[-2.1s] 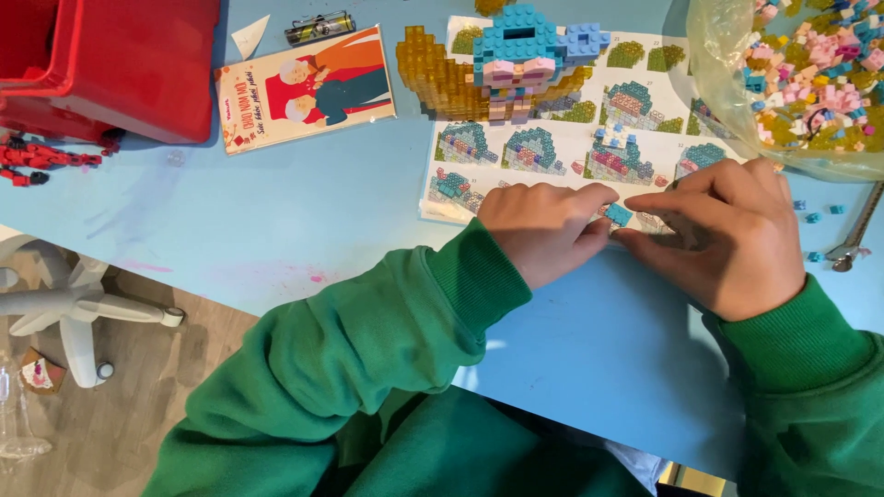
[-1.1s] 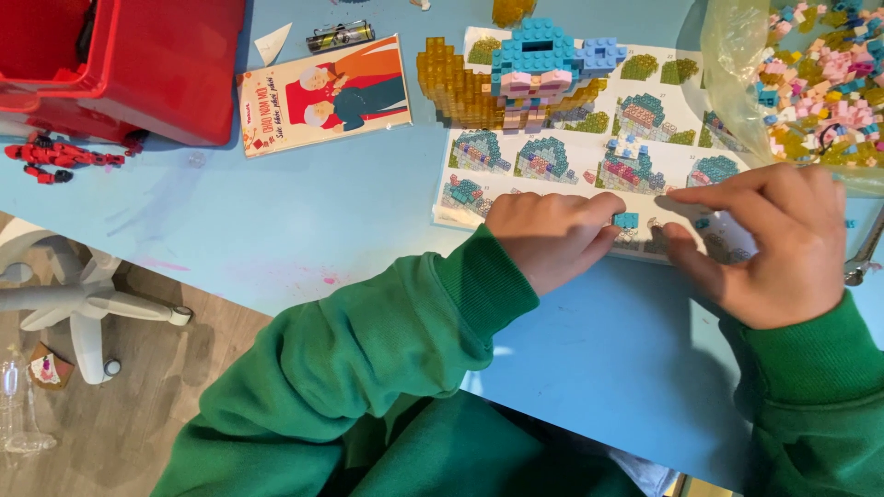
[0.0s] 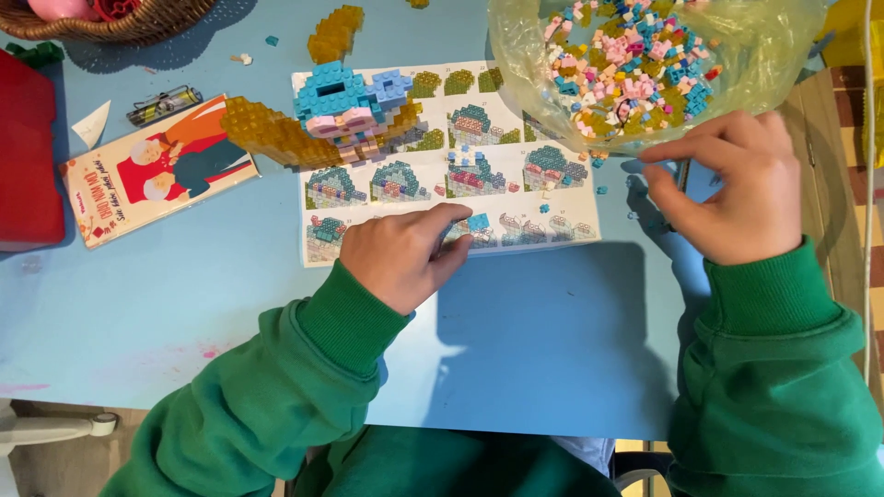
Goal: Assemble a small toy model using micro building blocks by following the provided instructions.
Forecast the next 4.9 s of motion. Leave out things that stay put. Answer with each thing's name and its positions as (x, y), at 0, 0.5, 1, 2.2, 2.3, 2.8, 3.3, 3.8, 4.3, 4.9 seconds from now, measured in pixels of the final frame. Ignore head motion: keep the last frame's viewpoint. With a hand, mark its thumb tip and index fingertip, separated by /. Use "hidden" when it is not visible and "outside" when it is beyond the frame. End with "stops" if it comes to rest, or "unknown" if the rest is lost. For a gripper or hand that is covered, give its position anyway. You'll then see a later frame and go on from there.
tiny teal brick: hidden hidden hidden (658, 136) (640, 146) hidden hidden hidden hidden hidden
tiny teal brick: hidden hidden hidden hidden hidden hidden hidden (585, 26) (628, 61) hidden
left hand: (462, 238)/(461, 214) (466, 239)/(464, 210) (468, 255)/(473, 232) (474, 261)/(476, 243) (475, 260)/(476, 243) (472, 259)/(478, 239) (471, 260)/(479, 238) (471, 262)/(479, 241) (471, 258)/(478, 240) (466, 244)/(472, 231)
right hand: (653, 167)/(649, 151) (687, 139)/(668, 125) (677, 154)/(664, 134) (669, 140)/(666, 131) (652, 146)/(653, 141) (636, 207)/(633, 196) (594, 28)/(586, 9) (567, 22)/(571, 21) (640, 64)/(637, 44) (600, 214)/(604, 209)

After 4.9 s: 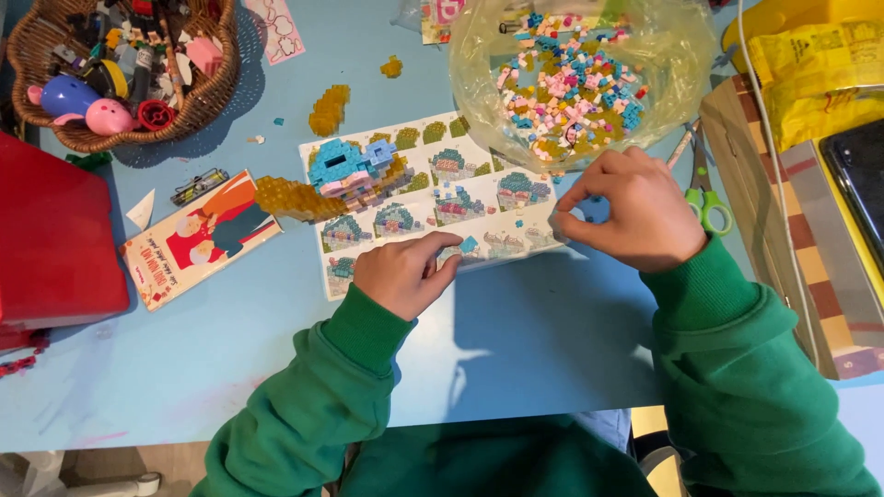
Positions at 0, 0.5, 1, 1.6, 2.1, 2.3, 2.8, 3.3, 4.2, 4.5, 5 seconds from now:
tiny blue brick: hidden hidden hidden hidden hidden hidden hidden hidden (643, 58) (678, 66) (664, 86)
left hand: (450, 259)/(454, 246) (447, 287)/(448, 264) (450, 302)/(454, 272) (449, 307)/(453, 279) (449, 305)/(454, 280) (450, 310)/(455, 278) (451, 307)/(457, 279) (452, 311)/(458, 280) (455, 304)/(461, 280) (458, 295)/(462, 275) (455, 286)/(458, 269)
right hand: (562, 214)/(566, 209) (664, 188)/(691, 170) (623, 89)/(627, 89) (614, 79)/(606, 71) (631, 73)/(623, 57) (630, 89)/(623, 81) (622, 61)/(611, 52) (607, 72)/(614, 69) (655, 64)/(640, 64) (686, 76)/(670, 69) (675, 91)/(679, 90)

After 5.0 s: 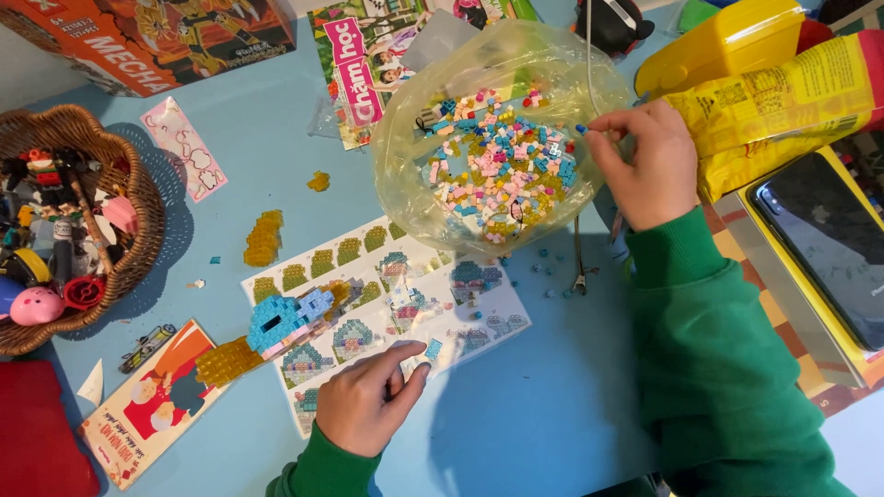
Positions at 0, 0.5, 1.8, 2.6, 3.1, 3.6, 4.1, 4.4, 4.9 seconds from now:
tiny teal brick: hidden hidden hidden hidden hidden hidden hidden (514, 145) (561, 177)
right hand: (593, 132)/(597, 129) (576, 166)/(580, 145) (577, 179)/(573, 166) (537, 166)/(537, 143) (513, 156)/(517, 142) (530, 172)/(540, 152) (515, 150)/(525, 144) (523, 150)/(523, 140) (564, 179)/(557, 169)

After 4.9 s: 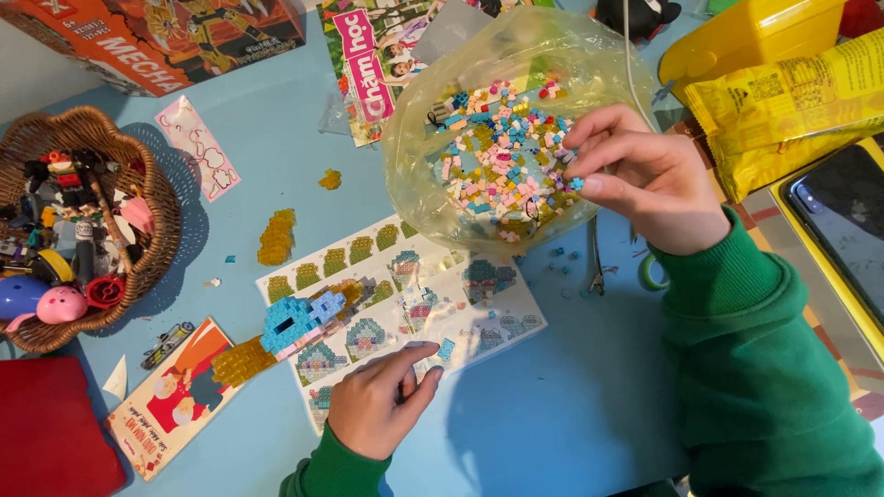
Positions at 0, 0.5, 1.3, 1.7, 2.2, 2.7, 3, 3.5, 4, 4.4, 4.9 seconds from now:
tiny teal brick: hidden hidden hidden hidden hidden (545, 145) (562, 154) hidden hidden hidden hidden
right hand: (580, 186)/(572, 175) (556, 173)/(576, 168) (520, 137)/(528, 123) (524, 135)/(527, 127) (523, 138)/(529, 130) (554, 140)/(545, 142) (569, 151)/(560, 150) (588, 240)/(594, 236) (532, 131)/(520, 120) (530, 129)/(523, 125) (518, 147)/(516, 127)

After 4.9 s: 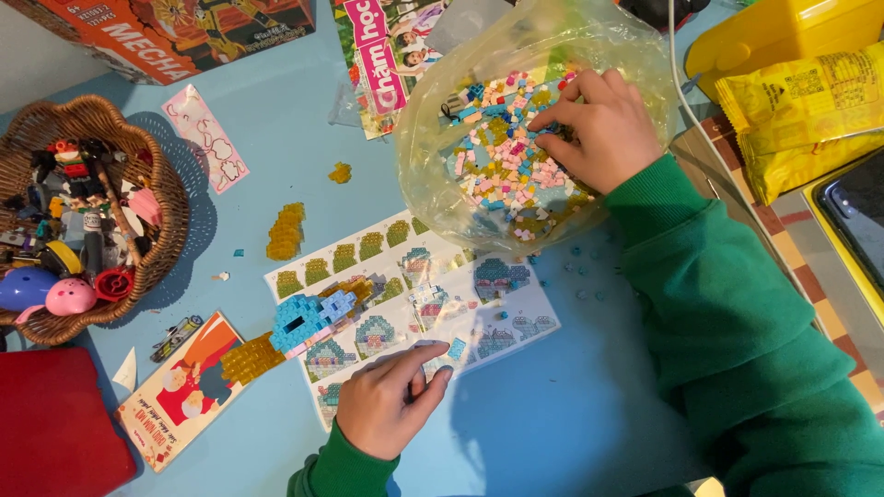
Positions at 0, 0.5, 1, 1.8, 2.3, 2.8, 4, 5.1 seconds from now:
tiny teal brick: hidden hidden hidden hidden (534, 137) (570, 167) hidden hidden
right hand: (538, 139)/(536, 118) (535, 138)/(542, 125) (550, 136)/(564, 121) (545, 152)/(556, 130) (544, 137)/(538, 128) (577, 168)/(562, 160) (519, 169)/(526, 157) (557, 196)/(568, 176)

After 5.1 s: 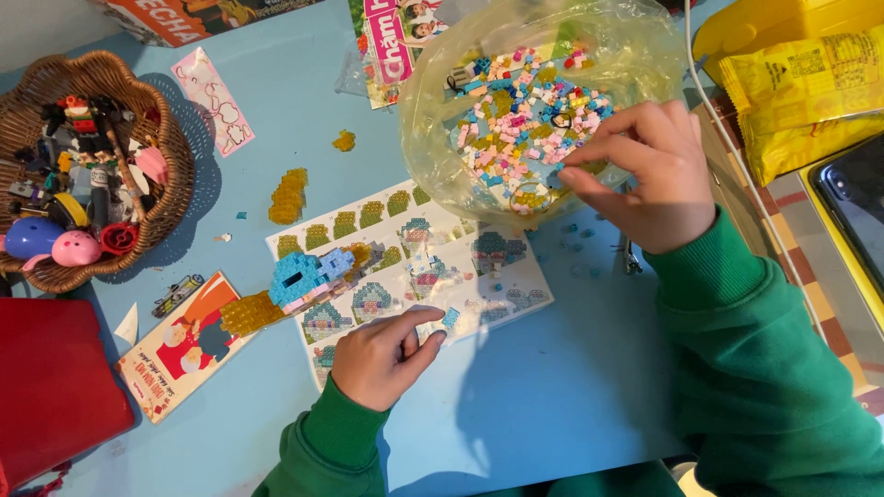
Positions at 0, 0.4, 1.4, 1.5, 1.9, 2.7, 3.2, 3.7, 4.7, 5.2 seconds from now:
tiny teal brick: hidden hidden hidden hidden hidden hidden hidden hidden (620, 112) (630, 242)
left hand: (435, 338)/(439, 315) (441, 320)/(443, 297) (512, 274)/(491, 230) (515, 273)/(491, 230) (511, 271)/(490, 228) (542, 193)/(519, 139) (536, 195)/(515, 139) (527, 191)/(512, 143) (556, 129)/(557, 129) (562, 166)/(582, 135)
right hand: (562, 176)/(575, 156) (557, 170)/(562, 170) (548, 184)/(538, 150) (566, 174)/(576, 125) (516, 223)/(517, 172) (566, 85)/(535, 75) (581, 82)/(552, 95) (537, 82)/(531, 77) (631, 110)/(617, 102) (638, 245)/(613, 241)

